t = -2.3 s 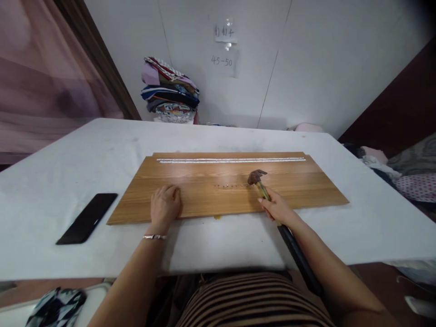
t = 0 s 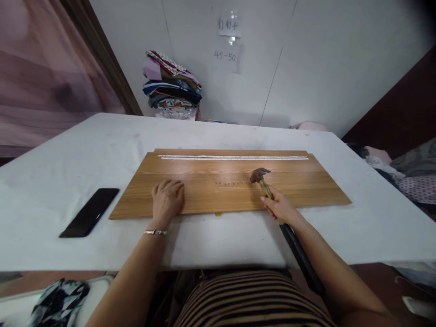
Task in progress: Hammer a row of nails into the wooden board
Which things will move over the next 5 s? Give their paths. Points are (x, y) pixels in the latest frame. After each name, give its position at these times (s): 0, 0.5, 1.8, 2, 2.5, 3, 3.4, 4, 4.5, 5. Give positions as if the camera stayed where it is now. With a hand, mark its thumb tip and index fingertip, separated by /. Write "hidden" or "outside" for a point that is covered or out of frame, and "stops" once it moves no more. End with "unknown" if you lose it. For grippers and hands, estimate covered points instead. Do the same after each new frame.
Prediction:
left hand: (181, 187)/(185, 187) (182, 187)/(185, 186) (182, 187)/(185, 186) (182, 187)/(185, 186) (180, 187)/(183, 187) (174, 188)/(174, 190) stops

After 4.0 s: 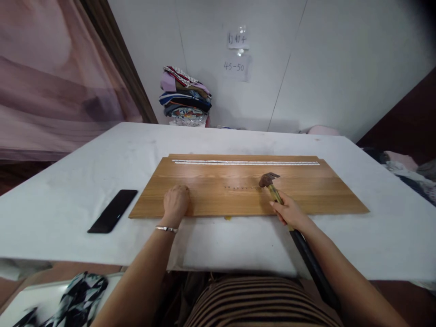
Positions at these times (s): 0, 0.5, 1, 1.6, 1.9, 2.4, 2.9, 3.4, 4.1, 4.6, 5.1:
claw hammer with yellow and black handle: (296, 236) (296, 235) (295, 236) (298, 230) (301, 227) (301, 224) (300, 225) (300, 225) (299, 226) (302, 235) (299, 235)
small metal nail: hidden hidden hidden (229, 181) (259, 181) (262, 185) stops
left hand: (184, 191)/(186, 195) (182, 190)/(186, 192) (184, 191)/(185, 192) (230, 186)/(229, 184) (259, 183)/(258, 184) (259, 186)/(260, 187) (259, 187)/(261, 189) (261, 188)/(263, 190) (227, 179)/(228, 177) (212, 183)/(210, 182) (212, 184)/(210, 181)
right hand: (269, 203)/(270, 199) (268, 203)/(269, 197) (269, 203)/(271, 200) (277, 196)/(281, 196) (287, 193)/(292, 194) (290, 190)/(293, 194) (287, 192)/(291, 193) (286, 192)/(289, 194) (283, 195)/(286, 196) (278, 201)/(281, 200) (274, 203)/(278, 202)

